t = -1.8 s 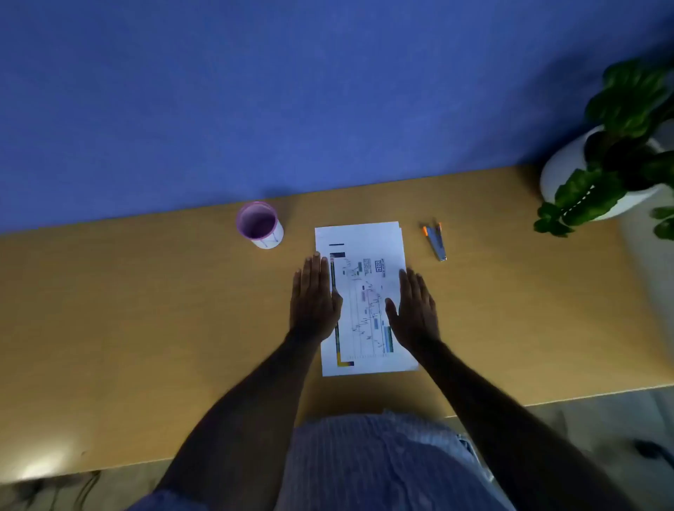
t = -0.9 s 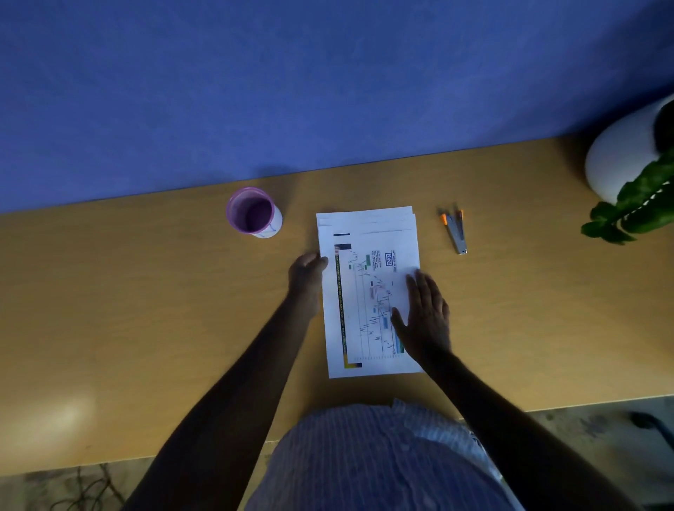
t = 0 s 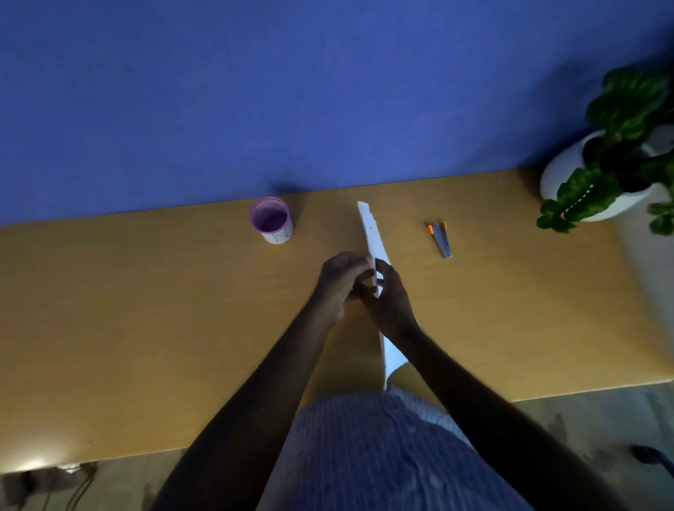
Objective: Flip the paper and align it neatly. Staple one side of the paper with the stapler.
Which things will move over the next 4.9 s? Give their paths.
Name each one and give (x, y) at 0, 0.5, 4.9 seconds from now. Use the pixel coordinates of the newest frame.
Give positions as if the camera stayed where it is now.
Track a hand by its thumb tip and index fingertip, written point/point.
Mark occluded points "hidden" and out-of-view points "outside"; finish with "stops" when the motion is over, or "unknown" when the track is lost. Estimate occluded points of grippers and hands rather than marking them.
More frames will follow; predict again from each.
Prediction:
stack of printed paper sheets: (381, 293) (395, 305) (412, 308)
small grey and orange stapler: (440, 239) (440, 239) (390, 276)
left hand: (369, 262)/(372, 262) (362, 216)/(341, 190) (374, 272)/(367, 262)
right hand: (357, 282)/(365, 262) (405, 280)/(406, 270) (386, 274)/(388, 267)

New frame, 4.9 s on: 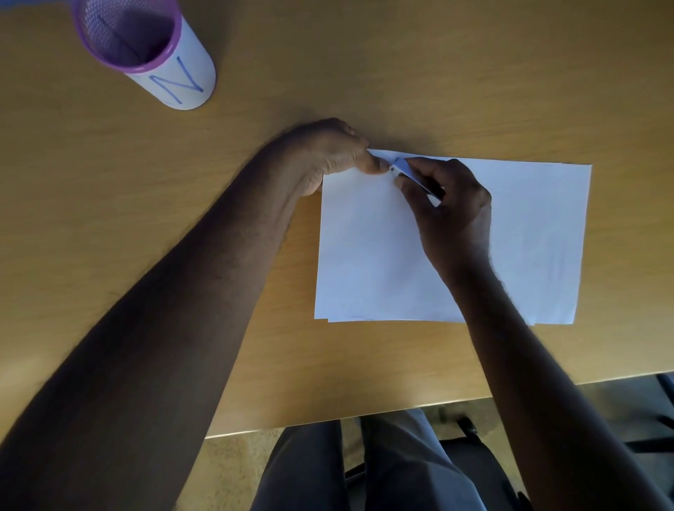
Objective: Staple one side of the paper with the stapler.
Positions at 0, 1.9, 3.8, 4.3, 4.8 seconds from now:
right hand: (410, 175)/(414, 161) (406, 186)/(409, 170) (401, 186)/(407, 163) (400, 187)/(403, 164) (395, 185)/(399, 163)

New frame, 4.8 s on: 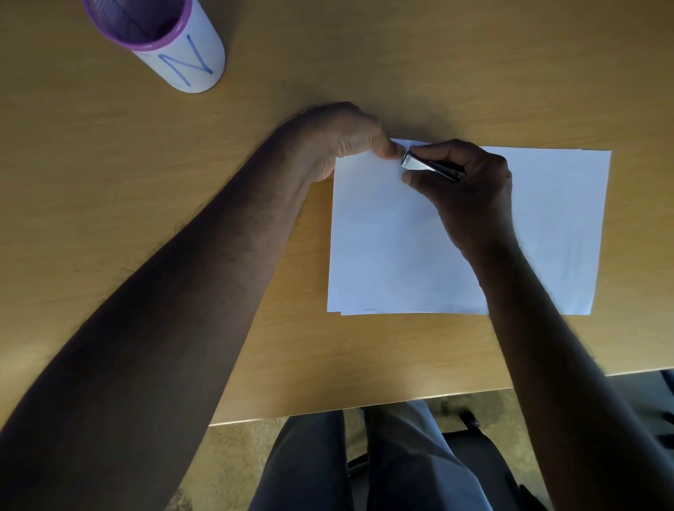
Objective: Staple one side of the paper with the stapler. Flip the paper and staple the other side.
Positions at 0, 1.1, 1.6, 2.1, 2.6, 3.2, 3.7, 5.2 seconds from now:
stack of printed paper sheets: (465, 228) (464, 232) (460, 234) (461, 243) (453, 248) (436, 245) (393, 243) (430, 240)
small grey and orange stapler: (431, 168) (489, 105) (493, 106) (512, 111) (512, 111) (512, 111) (499, 108) (385, 196)
left hand: (399, 167)/(385, 144) (407, 162)/(394, 147) (403, 164)/(395, 150) (395, 138)/(400, 129) (491, 165)/(463, 145) (379, 160)/(400, 147) (318, 182)/(335, 173) (359, 167)/(371, 164)
right hand: (408, 172)/(412, 150) (481, 116)/(474, 87) (486, 110)/(484, 84) (457, 163)/(454, 146) (497, 194)/(501, 183) (582, 141)/(581, 125) (496, 119)/(514, 111) (380, 191)/(388, 181)

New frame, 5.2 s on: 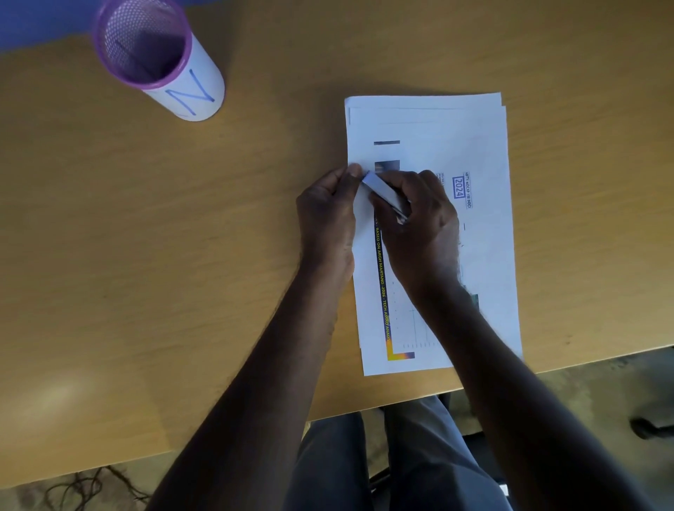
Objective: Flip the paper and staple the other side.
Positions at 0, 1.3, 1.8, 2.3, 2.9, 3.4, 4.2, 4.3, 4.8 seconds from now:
left hand: (358, 170)/(369, 166) (354, 168)/(359, 164) (354, 171)/(358, 166) (352, 169)/(360, 164) (353, 170)/(357, 171) (356, 172)/(362, 168) (358, 167)/(367, 178) (359, 168)/(370, 175) (357, 167)/(367, 182)
right hand: (381, 190)/(387, 180) (375, 183)/(385, 174) (369, 179)/(378, 166) (376, 196)/(386, 180) (374, 189)/(379, 170) stops

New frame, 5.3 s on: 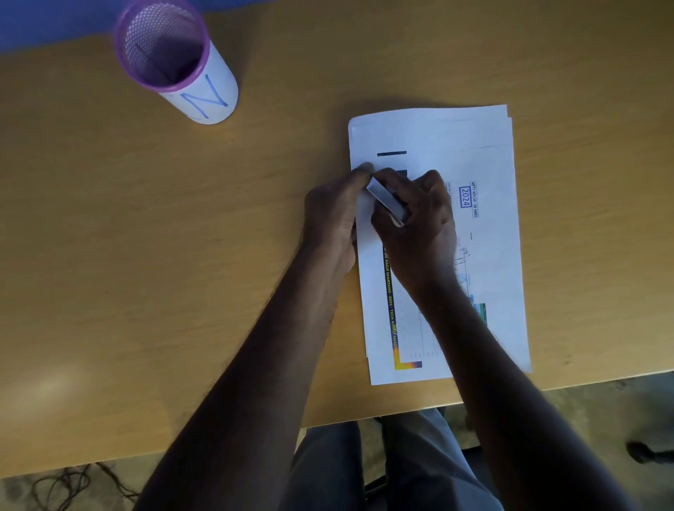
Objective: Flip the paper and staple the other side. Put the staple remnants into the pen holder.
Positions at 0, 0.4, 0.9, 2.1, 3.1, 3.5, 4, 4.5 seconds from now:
small grey and orange stapler: (386, 200) (385, 205) (381, 201) (378, 200) (401, 190) (421, 191) (465, 185) (475, 194)
left hand: (372, 173)/(379, 180) (374, 179)/(379, 186) (375, 179)/(377, 186) (379, 180)/(383, 186) (361, 175)/(374, 184) (374, 186)/(377, 184) (374, 185)/(375, 181) (371, 206)/(349, 168)
right hand: (382, 203)/(382, 170) (387, 208)/(383, 174) (393, 200)/(385, 174) (392, 201)/(388, 178) (398, 195)/(398, 166) (417, 174)/(415, 162) (448, 190)/(460, 177) (463, 188)/(479, 168)

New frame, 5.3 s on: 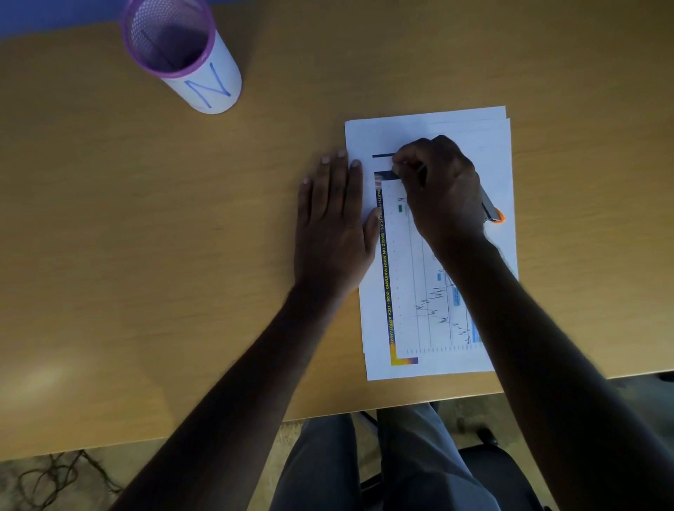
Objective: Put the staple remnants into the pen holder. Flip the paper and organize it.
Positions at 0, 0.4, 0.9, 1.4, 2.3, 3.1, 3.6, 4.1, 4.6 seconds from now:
small grey and orange stapler: (489, 205) (489, 205) hidden hidden (485, 167) (533, 6) (545, 4) stops
tiny metal staple remnant: (394, 162) (393, 161) outside outside hidden hidden hidden hidden hidden
left hand: (371, 205)/(347, 164) (368, 203)/(347, 162) (231, 135)/(172, 120) (222, 74)/(135, 48) (408, 189)/(373, 144) (409, 189)/(375, 142) (410, 190)/(375, 141) (409, 190)/(374, 142) (405, 183)/(363, 133)
right hand: (407, 158)/(403, 160) (409, 151)/(400, 153) outside outside (476, 185)/(490, 170) (520, 36)/outside (496, 229)/(531, 215) (486, 215)/(505, 219) (499, 213)/(503, 208)

